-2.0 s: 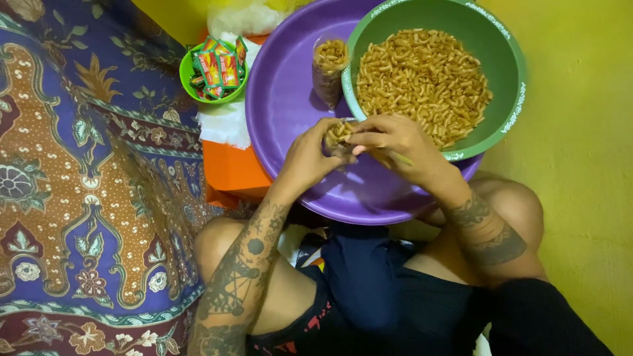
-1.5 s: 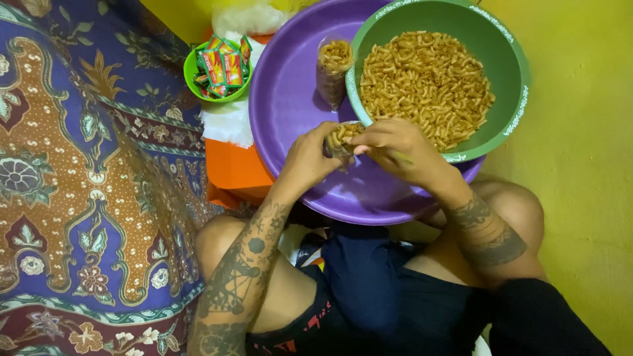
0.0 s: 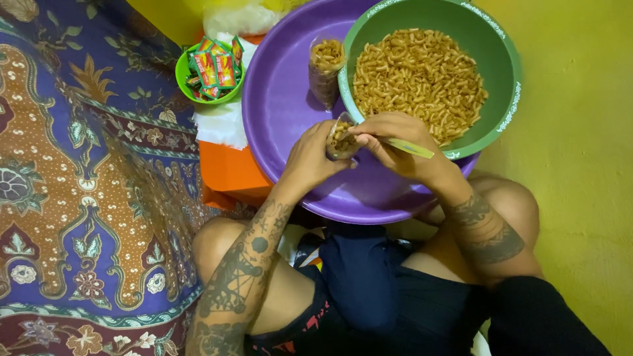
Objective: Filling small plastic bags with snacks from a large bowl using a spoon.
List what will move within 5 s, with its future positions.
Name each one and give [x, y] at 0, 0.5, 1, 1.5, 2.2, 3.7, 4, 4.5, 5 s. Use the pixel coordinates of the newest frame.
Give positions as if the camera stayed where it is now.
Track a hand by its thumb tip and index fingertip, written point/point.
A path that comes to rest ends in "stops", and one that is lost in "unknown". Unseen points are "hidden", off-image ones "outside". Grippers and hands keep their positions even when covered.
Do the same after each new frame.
metal spoon: [386, 140] [379, 141] [381, 135] [379, 137] [390, 131] [380, 143] [378, 141] [381, 144] [424, 83]
left hand: [350, 166]/[343, 127] [351, 166]/[342, 127] [347, 163]/[343, 126] [351, 164]/[341, 122] [348, 161]/[341, 122] [346, 160]/[333, 115] [347, 161]/[329, 114] [344, 164]/[333, 114] [349, 160]/[339, 130]
right hand: [360, 137]/[349, 131] [355, 139]/[347, 135] [355, 136]/[349, 131] [353, 138]/[345, 135] [361, 129]/[355, 126] [352, 140]/[346, 138] [352, 141]/[347, 140] [352, 139]/[346, 139] [417, 78]/[410, 96]

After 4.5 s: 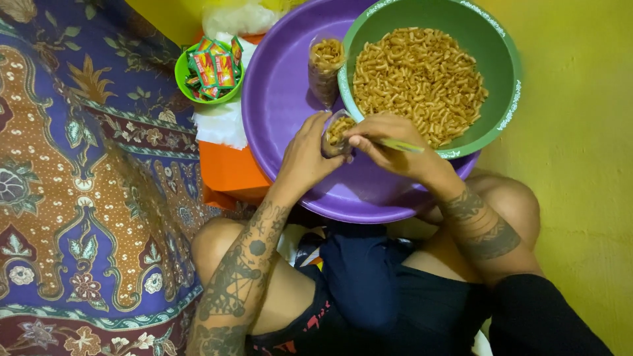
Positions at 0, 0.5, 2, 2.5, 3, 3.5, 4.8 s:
metal spoon: [380, 141] [423, 81] [374, 130] [369, 130] [372, 133] [371, 133] [382, 140]
left hand: [343, 162]/[331, 112] [348, 158]/[337, 128] [348, 161]/[341, 126] [336, 144]/[339, 123] [330, 130]/[333, 129] [345, 169]/[325, 115] [338, 161]/[339, 127]
right hand: [351, 137]/[345, 137] [415, 76]/[409, 93] [356, 127]/[345, 125] [357, 129]/[347, 130] [357, 131]/[347, 133] [357, 133]/[345, 131] [358, 136]/[349, 138]

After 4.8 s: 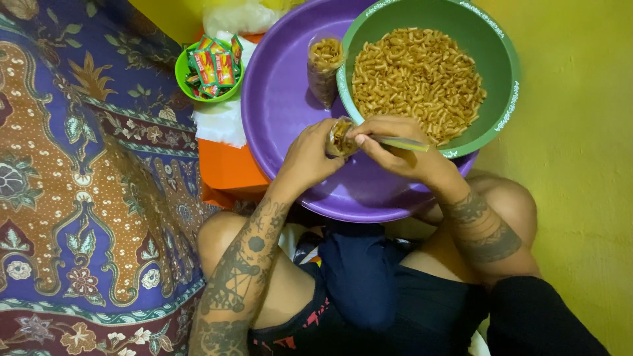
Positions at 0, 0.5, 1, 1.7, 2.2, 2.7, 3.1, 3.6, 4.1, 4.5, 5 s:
small clear plastic bag of snacks: [340, 139] [338, 140] [339, 141] [341, 143] [339, 143] [340, 142] [339, 143] [343, 141] [343, 143] [345, 142] [322, 125]
metal spoon: [383, 140] [376, 141] [372, 139] [381, 136] [375, 139] [375, 140] [375, 141] [379, 141] [380, 140] [378, 135] [433, 82]
left hand: [338, 161]/[340, 127] [338, 163]/[339, 126] [339, 164]/[340, 127] [342, 163]/[339, 127] [341, 163]/[340, 127] [342, 163]/[335, 121] [344, 164]/[338, 130] [337, 159]/[324, 111] [337, 162]/[326, 113] [344, 165]/[343, 124] [326, 142]/[325, 109]
right hand: [358, 136]/[350, 138] [353, 140]/[346, 137] [351, 140]/[345, 140] [354, 135]/[348, 136] [352, 140]/[346, 138] [354, 139]/[348, 139] [354, 142]/[348, 140] [354, 138]/[347, 137] [354, 138]/[349, 138] [354, 135]/[348, 133] [427, 76]/[412, 72]

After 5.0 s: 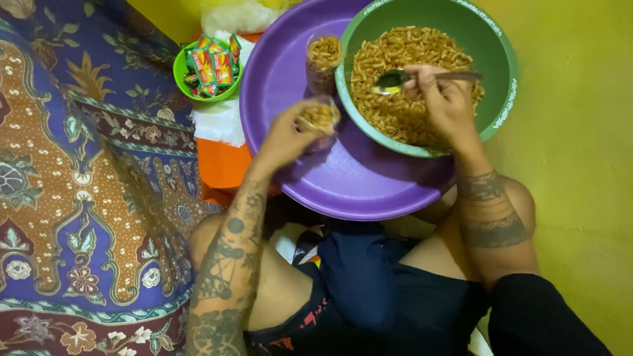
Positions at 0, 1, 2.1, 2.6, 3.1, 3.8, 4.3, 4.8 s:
small clear plastic bag of snacks: [318, 122] [342, 136] [338, 135] [335, 133] stops
metal spoon: [427, 78] [431, 81] [384, 109] [374, 123] [370, 129] [377, 128] [369, 130] [365, 134]
left hand: [323, 138]/[321, 106] [349, 163]/[340, 114] [343, 163]/[337, 118] [330, 148]/[328, 111] [334, 161]/[324, 112] [330, 155]/[326, 125] [339, 154]/[328, 116] [333, 156]/[328, 109]
right hand: [421, 72]/[407, 68] [420, 76]/[409, 90] [372, 101]/[361, 100] [356, 120]/[347, 121] [351, 129]/[343, 128] [354, 124]/[344, 122] [348, 127]/[338, 126] [344, 133]/[337, 131]

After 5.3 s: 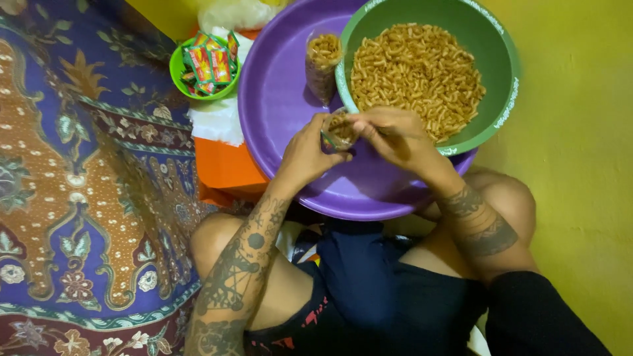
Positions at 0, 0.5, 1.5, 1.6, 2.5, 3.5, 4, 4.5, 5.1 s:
small clear plastic bag of snacks: [338, 133] [316, 109] [352, 147] [350, 147] [340, 145] [336, 139] stops
metal spoon: [376, 128] [464, 75] [421, 87] [411, 99] [386, 110] [375, 136] [383, 133] [377, 135] [385, 134]
left hand: [349, 159]/[333, 121] [321, 134]/[308, 93] [353, 173]/[347, 136] [352, 169]/[345, 135] [340, 165]/[338, 128] [347, 166]/[338, 124] [347, 160]/[339, 119] [344, 158]/[336, 123] [344, 158]/[334, 121]
right hand: [355, 123]/[347, 119] [457, 69]/[466, 91] [398, 90]/[393, 94] [389, 98]/[384, 102] [372, 109]/[364, 105] [354, 134]/[350, 131] [358, 131]/[352, 127] [355, 130]/[348, 131] [362, 127]/[355, 125]

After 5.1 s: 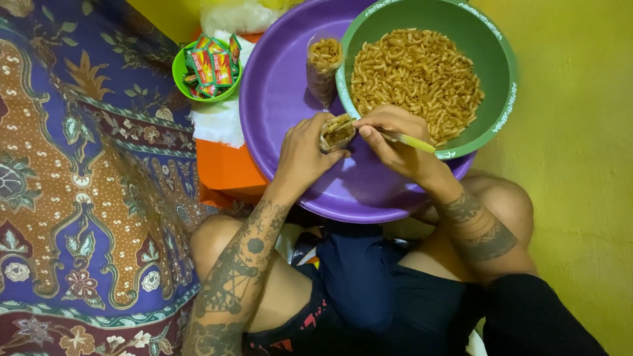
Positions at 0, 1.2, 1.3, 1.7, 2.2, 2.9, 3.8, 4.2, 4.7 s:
metal spoon: [384, 133] [383, 135] [383, 134] [381, 137] [381, 137] [380, 136] [381, 136] [383, 134] [424, 90]
right hand: [361, 127]/[355, 125] [360, 128]/[353, 126] [359, 128]/[352, 128] [355, 131]/[350, 131] [355, 131]/[348, 131] [353, 132]/[344, 131] [355, 129]/[347, 128] [357, 128]/[348, 127] [411, 82]/[398, 84]

